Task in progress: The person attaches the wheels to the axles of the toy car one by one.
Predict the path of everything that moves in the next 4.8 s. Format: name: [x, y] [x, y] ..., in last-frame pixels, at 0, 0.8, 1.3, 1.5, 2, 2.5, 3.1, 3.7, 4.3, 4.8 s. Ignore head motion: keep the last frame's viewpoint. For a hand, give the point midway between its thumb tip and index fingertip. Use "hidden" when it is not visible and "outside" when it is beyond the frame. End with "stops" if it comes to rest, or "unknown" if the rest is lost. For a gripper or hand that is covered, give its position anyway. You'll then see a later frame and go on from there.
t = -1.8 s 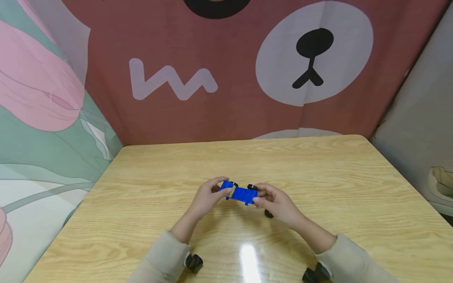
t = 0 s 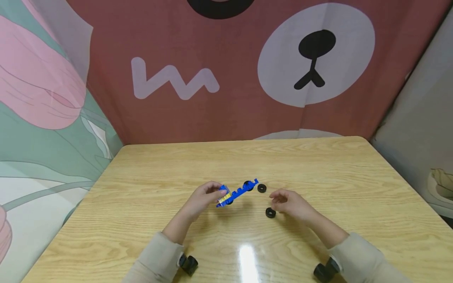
black toy wheel: [270, 212] [271, 212] [269, 202] [271, 194] [268, 188] [264, 189] [261, 191] [259, 192] stops
right hand: [272, 202] [272, 215] [269, 204] [270, 195] [267, 190] [262, 190] [259, 191] [257, 194] stops

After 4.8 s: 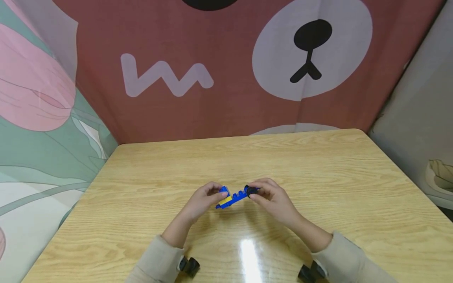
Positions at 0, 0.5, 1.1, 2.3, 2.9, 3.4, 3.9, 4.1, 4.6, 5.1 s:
black toy wheel: [252, 191] [252, 192] [250, 193] [245, 193] [243, 194] [244, 194] [243, 194] [244, 194] [245, 193] [252, 186]
right hand: [251, 191] [253, 190] [252, 191] [249, 190] [250, 192] [250, 193] [250, 196] [251, 196] [252, 193] [258, 182]

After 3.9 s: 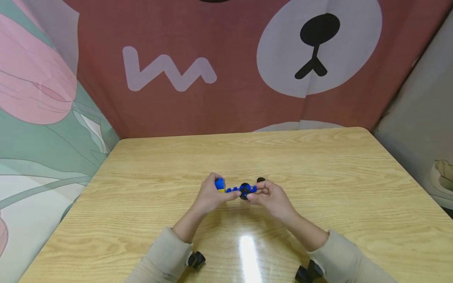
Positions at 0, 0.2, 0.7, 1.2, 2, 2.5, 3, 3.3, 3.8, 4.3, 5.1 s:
blue toy car: [234, 189] [235, 190] [236, 190] [241, 192] [237, 185] [235, 183] [233, 181] [232, 180] [230, 177] [230, 174] [231, 173]
black toy wheel: [245, 192] [246, 192] [247, 191] [254, 183] [246, 173] [243, 169] [239, 165] [238, 164] [236, 161] stops
black toy wheel: [261, 181] [261, 181] [261, 181] [261, 181] [261, 181] [261, 181] [260, 182] [260, 182] [257, 181] [252, 180] [244, 185]
left hand: [234, 187] [234, 187] [235, 186] [234, 188] [229, 185] [228, 186] [226, 184] [225, 183] [223, 181] stops
right hand: [253, 194] [253, 194] [254, 191] [260, 179] [266, 176] [269, 177] [264, 180] [261, 183] [257, 183] [252, 182] [244, 186]

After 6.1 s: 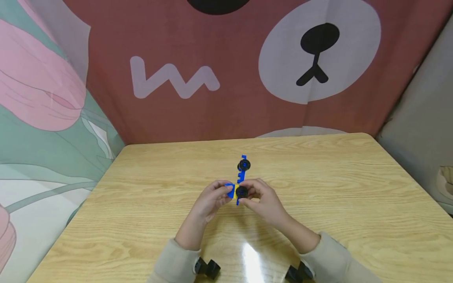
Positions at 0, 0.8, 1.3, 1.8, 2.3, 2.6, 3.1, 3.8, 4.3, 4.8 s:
blue toy car: [240, 180] [243, 180] [244, 180] [244, 181] [246, 183] [247, 182] [247, 183] [247, 189] [245, 194] [243, 197]
black toy wheel: [244, 165] [248, 166] [248, 167] [248, 167] [252, 168] [253, 168] [254, 169] [257, 178] [256, 185] [256, 191]
black toy wheel: [242, 192] [243, 193] [242, 193] [241, 193] [243, 195] [244, 194] [243, 196] [244, 202] [239, 208] [236, 211]
left hand: [234, 187] [239, 189] [238, 189] [239, 189] [241, 189] [242, 189] [242, 189] [238, 192] [235, 196] [233, 199]
right hand: [242, 194] [242, 195] [243, 189] [246, 188] [248, 191] [248, 191] [248, 191] [253, 196] [259, 191] [264, 184]

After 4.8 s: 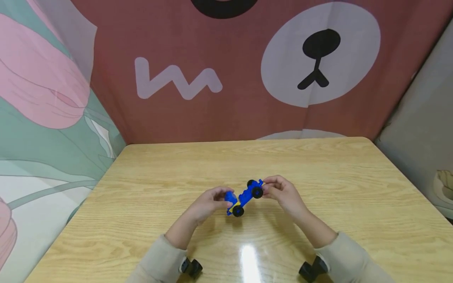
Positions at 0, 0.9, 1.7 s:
black toy wheel: [258, 192] [261, 201] [265, 202]
left hand: [235, 199] [237, 195] [245, 193]
right hand: [266, 185] [269, 192] [274, 195]

